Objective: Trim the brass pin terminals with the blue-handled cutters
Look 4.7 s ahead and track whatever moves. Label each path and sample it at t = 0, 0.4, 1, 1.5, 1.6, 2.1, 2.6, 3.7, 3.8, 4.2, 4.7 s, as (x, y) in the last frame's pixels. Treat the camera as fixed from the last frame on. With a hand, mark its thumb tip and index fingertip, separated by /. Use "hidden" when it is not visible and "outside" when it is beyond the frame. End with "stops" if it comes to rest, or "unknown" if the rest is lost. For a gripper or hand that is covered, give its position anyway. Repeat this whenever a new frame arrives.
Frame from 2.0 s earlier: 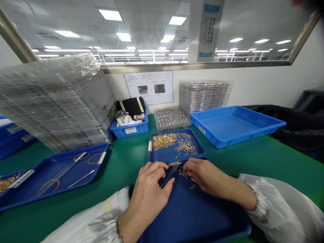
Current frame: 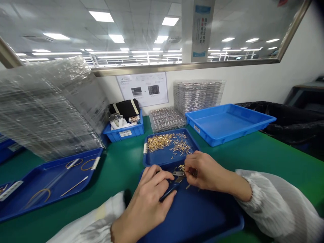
blue-handled cutters: (172, 180) (170, 176) (167, 174) (168, 179) (169, 179) (169, 181) (170, 180) (168, 179) (169, 180) (170, 179) (170, 176)
brass pin terminal: (184, 172) (186, 146) hidden hidden hidden hidden hidden hidden hidden hidden hidden
left hand: (172, 189)/(171, 194) (170, 184)/(165, 192) (168, 181)/(162, 189) (170, 187)/(166, 194) (171, 188)/(168, 194) (171, 190)/(169, 195) (170, 188)/(168, 194) (170, 186)/(166, 193) (171, 187)/(166, 194) (171, 187)/(166, 194) (173, 184)/(166, 192)
right hand: (190, 173)/(191, 176) (192, 154)/(187, 151) (190, 170)/(190, 174) (187, 167)/(188, 173) (187, 168)/(187, 174) (187, 173)/(184, 173) (185, 179)/(183, 172) (185, 170)/(183, 171) (186, 169)/(183, 172) (188, 170)/(184, 173) (188, 165)/(188, 169)

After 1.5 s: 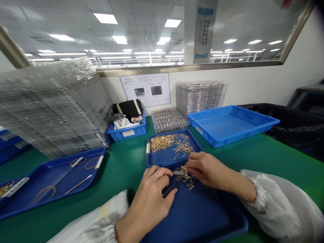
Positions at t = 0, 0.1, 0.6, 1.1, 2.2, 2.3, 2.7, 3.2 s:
right hand: (190, 168)/(190, 173) (190, 169)/(190, 174) (190, 173)/(187, 173) (188, 180)/(186, 172) (188, 171)/(186, 171) (189, 169)/(186, 172) (191, 170)/(187, 173) (191, 165)/(191, 169)

